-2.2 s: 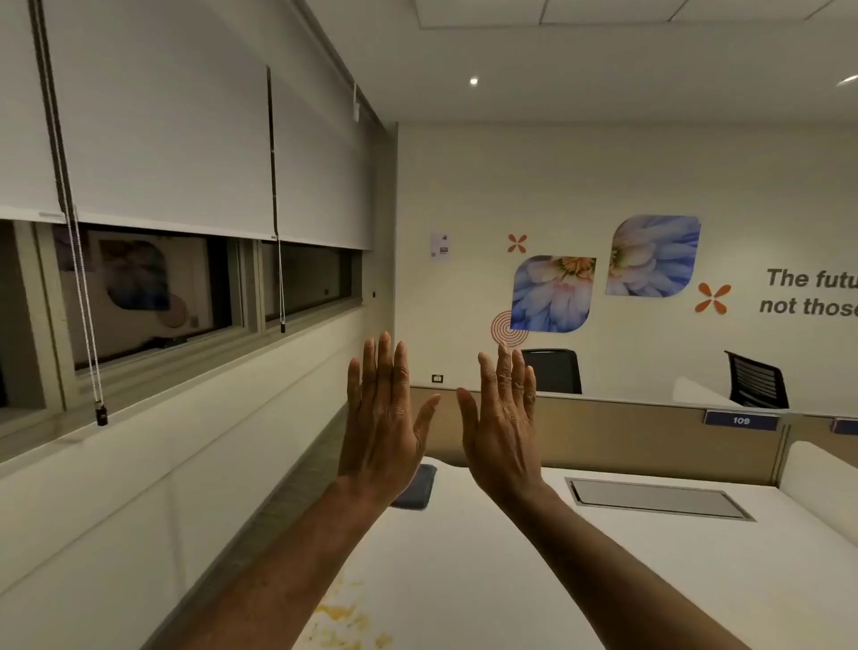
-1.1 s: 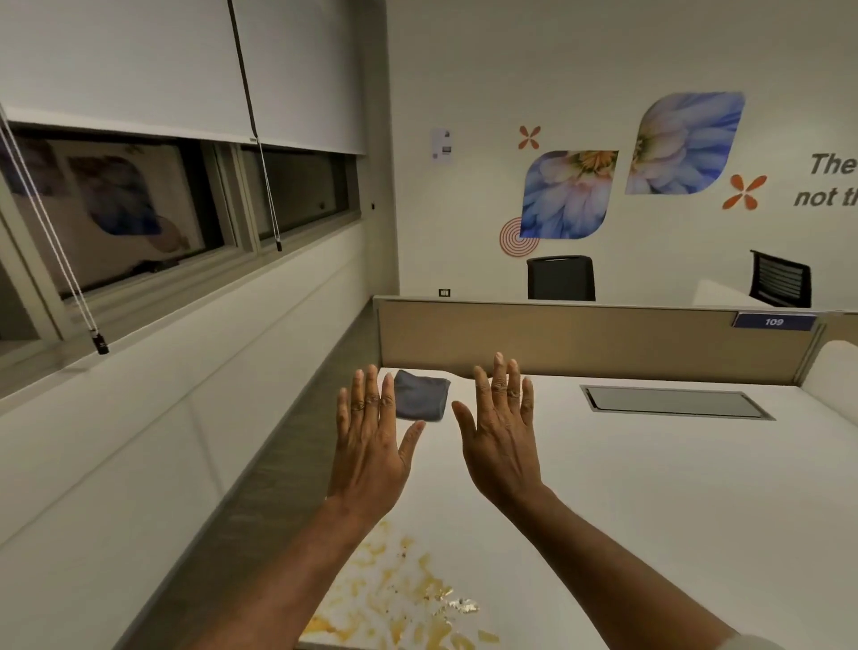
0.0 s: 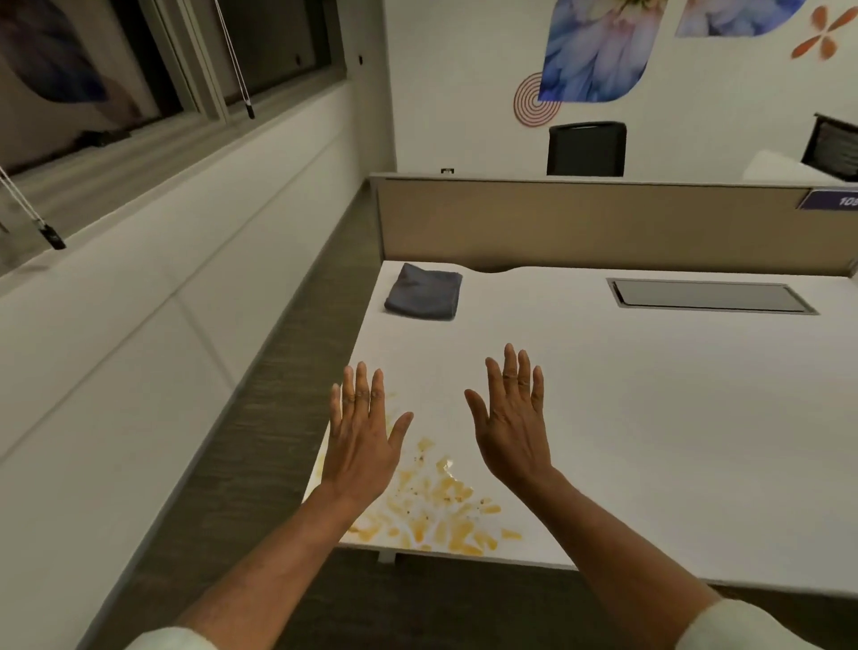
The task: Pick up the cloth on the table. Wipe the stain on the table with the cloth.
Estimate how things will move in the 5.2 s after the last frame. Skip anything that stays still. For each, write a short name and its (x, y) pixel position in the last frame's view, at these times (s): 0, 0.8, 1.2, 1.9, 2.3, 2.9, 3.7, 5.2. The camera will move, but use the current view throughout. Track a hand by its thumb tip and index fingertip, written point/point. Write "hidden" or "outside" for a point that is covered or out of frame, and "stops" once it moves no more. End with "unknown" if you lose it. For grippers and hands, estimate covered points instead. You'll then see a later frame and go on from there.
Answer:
dark grey folded cloth: (425, 292) (425, 292) (425, 292) (425, 292) (425, 292) (422, 293) (421, 309) (483, 468)
left hand: (409, 412)/(378, 369) (410, 395)/(380, 365) (408, 355)/(383, 332) (403, 317)/(384, 300) (398, 307)/(384, 298) (398, 296)/(384, 297) (404, 305)/(403, 300) (448, 465)/(444, 434)
right hand: (472, 390)/(492, 355) (452, 386)/(465, 362) (443, 353)/(456, 334) (427, 316)/(440, 299) (430, 308)/(445, 299) (436, 305)/(449, 290) (437, 316)/(443, 296) (530, 485)/(526, 435)

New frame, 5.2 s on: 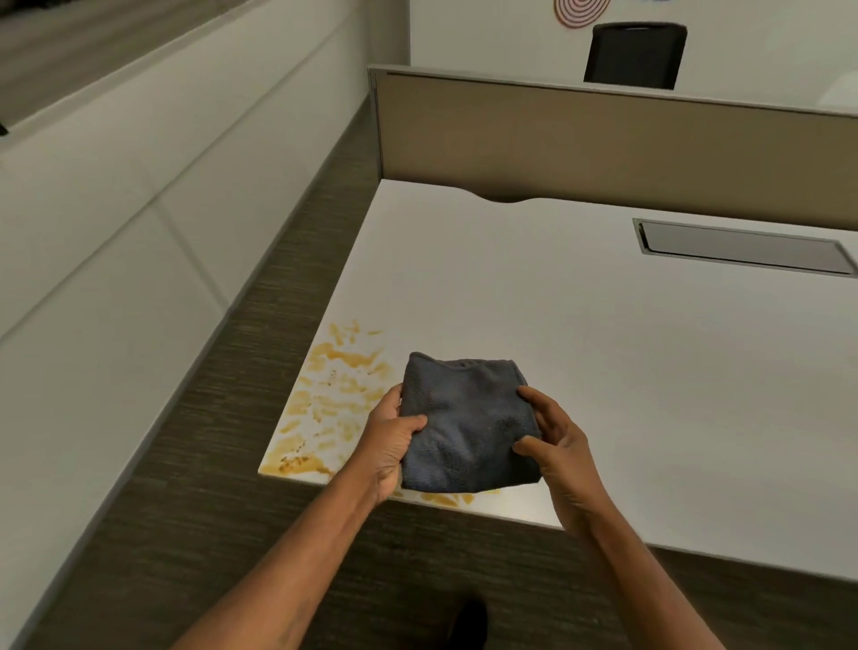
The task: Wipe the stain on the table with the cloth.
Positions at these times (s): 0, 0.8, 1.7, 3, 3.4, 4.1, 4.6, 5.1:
dark grey folded cloth: (465, 423) (510, 463) (515, 477) (486, 453) (467, 469) (461, 440) (419, 463) (371, 442)
left hand: (428, 418)/(426, 384) (475, 470)/(449, 427) (450, 489)/(437, 463) (376, 530)/(321, 494) (357, 525)/(303, 491) (351, 522)/(306, 487) stops
right hand: (515, 448)/(517, 393) (549, 487)/(542, 436) (478, 559)/(471, 457) (444, 478)/(449, 427) (442, 500)/(438, 444) (437, 456)/(444, 413) (397, 502)/(384, 447) (337, 480)/(332, 428)

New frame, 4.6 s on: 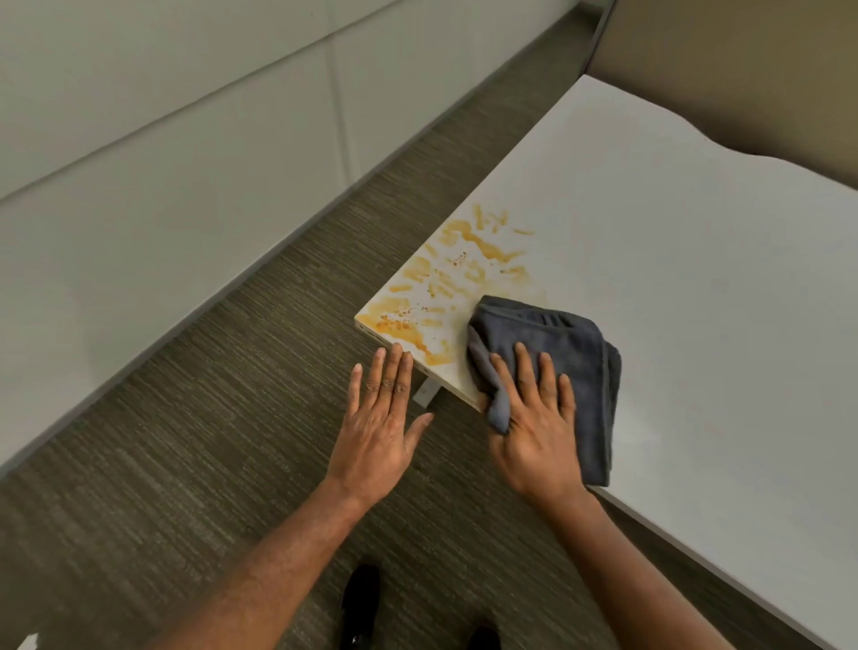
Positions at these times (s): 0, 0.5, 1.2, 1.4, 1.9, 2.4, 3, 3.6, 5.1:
dark grey folded cloth: (544, 383) (496, 336) (467, 326) (450, 336) (444, 309) (453, 323) (411, 308) (516, 382) (536, 370)
left hand: (428, 414)/(398, 356) (427, 414)/(399, 356) (421, 412)/(396, 358) (409, 414)/(384, 359) (376, 402)/(344, 348) (368, 382)/(337, 331) (345, 380)/(322, 330) (389, 365)/(366, 317) (403, 344)/(378, 299)
right hand: (492, 416)/(499, 352) (434, 363)/(449, 306) (407, 345)/(422, 297) (399, 364)/(404, 313) (386, 334)/(398, 279) (405, 338)/(411, 295) (356, 351)/(355, 299) (468, 404)/(472, 354) (475, 381)/(493, 329)

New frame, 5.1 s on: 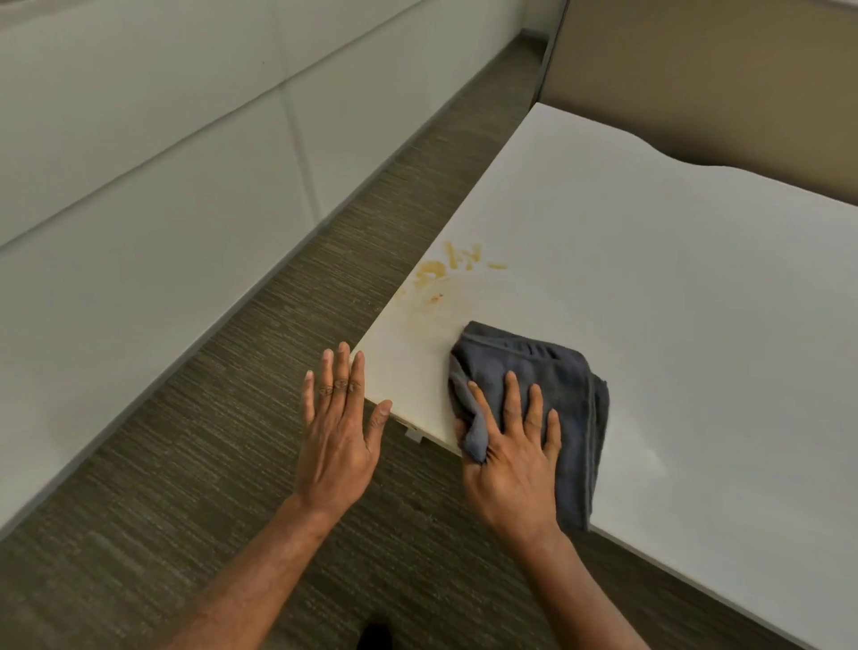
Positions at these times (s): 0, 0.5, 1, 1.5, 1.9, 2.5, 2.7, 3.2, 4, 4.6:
dark grey folded cloth: (530, 415) (527, 353) (527, 395) (460, 321) (479, 355) (513, 283) (500, 273) (434, 277) (416, 371) (567, 411)
left hand: (387, 402)/(355, 356) (389, 400)/(359, 352) (377, 384)/(351, 336) (369, 375)/(347, 330) (374, 351)/(356, 306) (370, 342)/(361, 295) (371, 342)/(364, 298) (371, 342)/(357, 292) (343, 359)/(319, 309) (378, 394)/(350, 342)
right hand: (467, 434)/(480, 376) (459, 364)/(480, 314) (473, 414)/(483, 358) (400, 337)/(414, 290) (424, 375)/(438, 321) (455, 285)/(476, 248) (443, 280)/(461, 242) (380, 292)/(390, 253) (358, 417)/(358, 361) (502, 416)/(522, 368)

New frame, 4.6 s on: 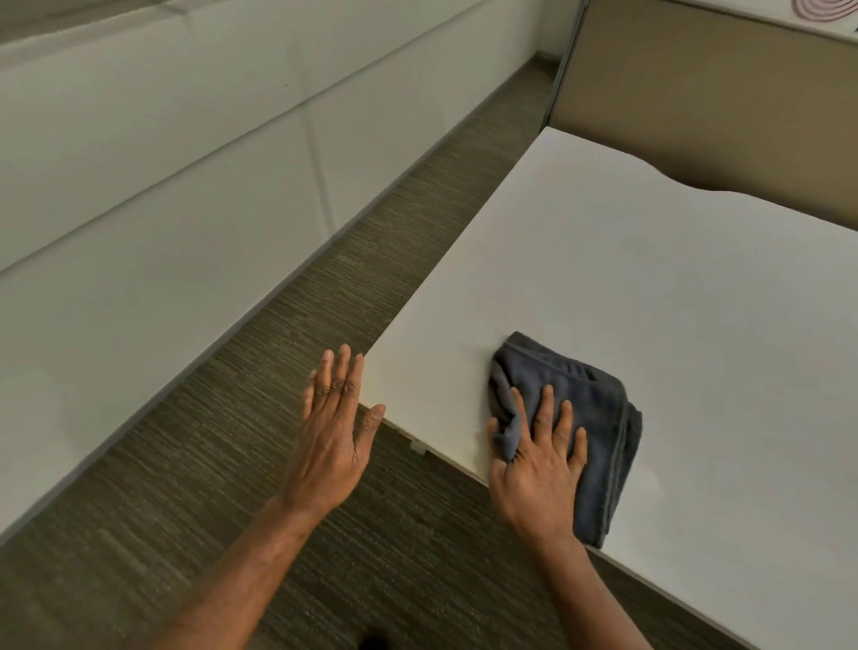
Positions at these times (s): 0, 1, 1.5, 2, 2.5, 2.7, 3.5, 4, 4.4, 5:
dark grey folded cloth: (564, 430) (567, 487) (588, 539) (582, 539) (578, 535) (573, 535) (499, 487) (453, 462) (421, 439) (379, 417)
left hand: (381, 406)/(356, 355) (406, 523)/(364, 472) (434, 622)/(378, 567) (463, 636)/(412, 588) (457, 609)/(405, 572) (452, 599)/(400, 565) (418, 536)/(382, 506) (380, 513)/(335, 485) (359, 492)/(314, 463) (327, 477)/(284, 446)
right hand: (501, 432)/(523, 386) (522, 507)/(522, 450) (527, 568)/(525, 501) (531, 592)/(525, 524) (538, 588)/(525, 531) (547, 580)/(519, 531) (478, 533)/(453, 488) (443, 509)/(410, 463) (407, 490)/(379, 441) (362, 467)/(336, 417)

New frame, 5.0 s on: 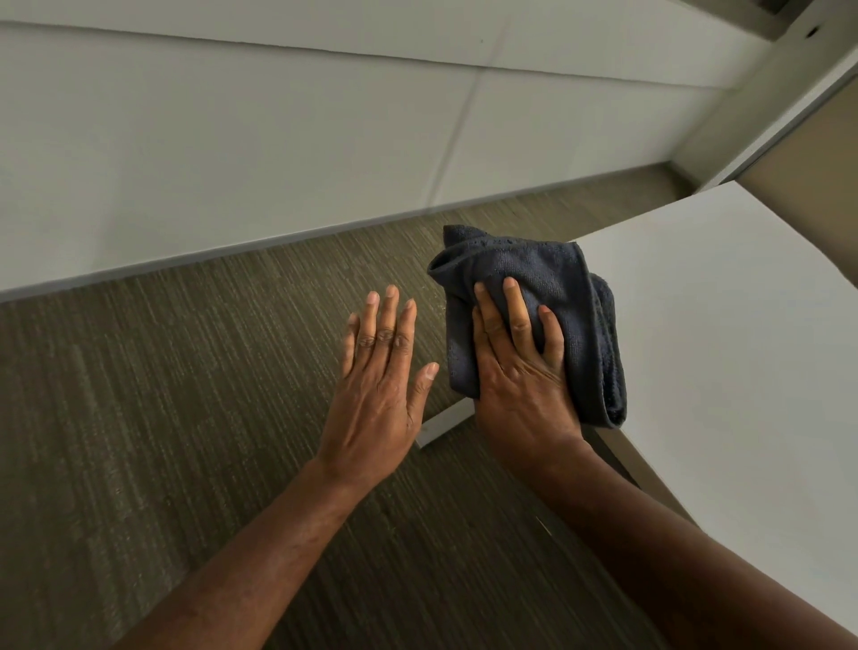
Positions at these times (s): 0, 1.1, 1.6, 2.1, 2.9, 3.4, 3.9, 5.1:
dark grey folded cloth: (528, 322) hidden hidden (764, 96) (625, 188) (609, 202) (594, 214) (531, 225)
left hand: (429, 361)/(402, 300) (421, 339)/(400, 278) (482, 314)/(454, 253) (541, 342)/(523, 279) (551, 340)/(552, 281) (556, 389)/(559, 317) (566, 389)/(561, 322) (553, 338)/(554, 274)

